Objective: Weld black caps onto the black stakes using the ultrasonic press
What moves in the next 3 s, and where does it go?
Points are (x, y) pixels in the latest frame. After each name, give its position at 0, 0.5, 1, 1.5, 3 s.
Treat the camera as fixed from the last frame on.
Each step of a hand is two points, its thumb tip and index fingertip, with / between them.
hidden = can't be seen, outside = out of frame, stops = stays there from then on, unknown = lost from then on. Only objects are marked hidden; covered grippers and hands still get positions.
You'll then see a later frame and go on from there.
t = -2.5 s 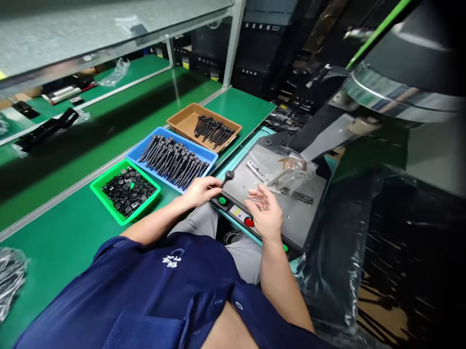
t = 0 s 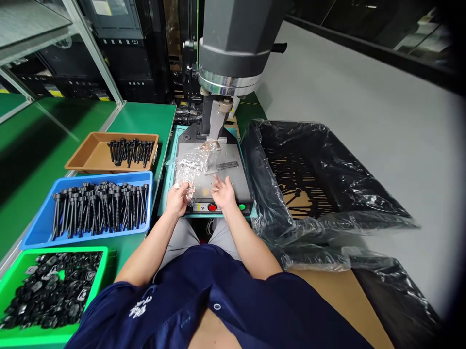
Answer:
clear plastic film: (194, 169) (195, 163) (201, 158) stops
brown cardboard sheet: (342, 305) (342, 305) (342, 305) hidden outside
left hand: (190, 183)/(186, 184) (188, 183)/(185, 183) (186, 197)/(179, 193) (159, 245)/(159, 237) (210, 237)/(208, 234)
right hand: (226, 175)/(221, 178) (233, 177)/(235, 176) (233, 185)/(237, 184) (227, 199)/(227, 194) (289, 251)/(291, 255)

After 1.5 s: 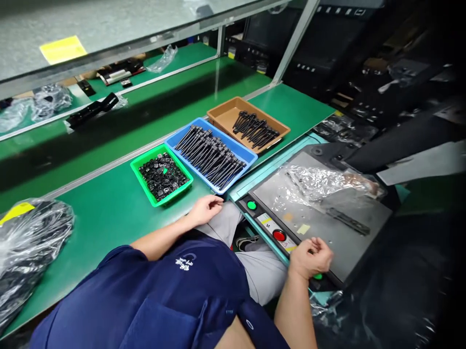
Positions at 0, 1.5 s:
left hand: (221, 207)/(224, 203) (249, 245)/(248, 241)
right hand: (310, 242)/(315, 238) outside

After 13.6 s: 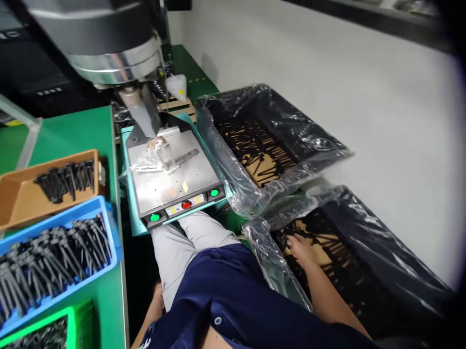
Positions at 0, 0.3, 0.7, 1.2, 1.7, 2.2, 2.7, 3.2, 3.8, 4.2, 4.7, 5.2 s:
black stake: hidden (357, 227) (210, 206) (168, 242) (165, 260) (164, 264) (149, 256) (151, 251) (154, 256) (161, 249) (196, 228) (200, 232)
small black cap: hidden hidden hidden hidden hidden outside (113, 275) (124, 263) (134, 263) (144, 250) (185, 218) (189, 221)

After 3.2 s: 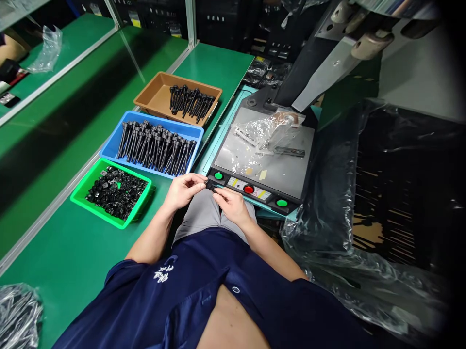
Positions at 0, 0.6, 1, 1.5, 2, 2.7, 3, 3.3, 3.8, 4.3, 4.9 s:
clear plastic film: (267, 133) (267, 133) (267, 133) (267, 133) (267, 133) (267, 133) (258, 135) (259, 131) (258, 123) stops
black stake: (218, 192) (216, 197) (222, 197) (253, 210) (250, 215) (248, 174) (265, 157) (282, 148) (288, 133) (282, 128) (280, 130)
small black cap: (209, 183) (208, 189) (217, 188) (254, 194) (251, 199) (256, 162) (282, 140) (300, 130) (301, 113) (294, 111) (293, 112)
left hand: (206, 186)/(204, 186) (207, 193)/(205, 186) (215, 192)/(214, 186) (238, 188)/(235, 185) (245, 174)/(237, 179) (244, 165)/(236, 162) (250, 155)/(245, 152) (254, 149)/(244, 150) (268, 135)/(254, 136) (265, 133)/(252, 136) (264, 132)/(251, 134)
right hand: (215, 195)/(210, 194) (216, 198)/(211, 198) (219, 197)/(216, 200) (252, 193)/(248, 197) (251, 197)/(246, 201) (251, 161)/(248, 158) (280, 137)/(278, 134) (291, 132)/(290, 127) (289, 114)/(293, 110) (292, 111)/(293, 106) (285, 112)/(290, 111)

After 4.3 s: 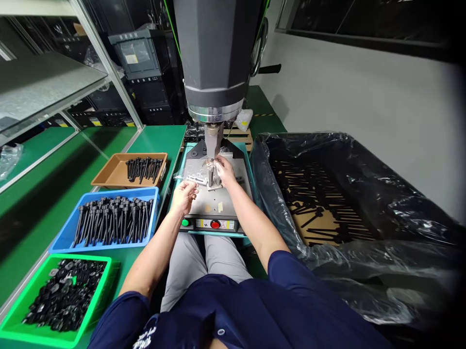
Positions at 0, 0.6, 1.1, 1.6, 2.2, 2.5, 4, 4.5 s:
clear plastic film: (194, 173) (196, 174) (204, 172) (208, 156) (208, 158) (208, 162) (207, 170) (207, 171)
left hand: (197, 183)/(192, 186) (197, 182)/(191, 185) (200, 177)/(194, 173) (201, 162)/(189, 147) (201, 166)/(191, 153) (199, 167)/(190, 155) (199, 174)/(193, 169) (197, 174)/(194, 173)
right hand: (214, 161)/(215, 157) (211, 162)/(214, 160) (230, 163)/(228, 160) (236, 139)/(231, 147) (229, 151)/(232, 154) (229, 152)/(231, 156) (225, 162)/(228, 163) (226, 161)/(229, 165)

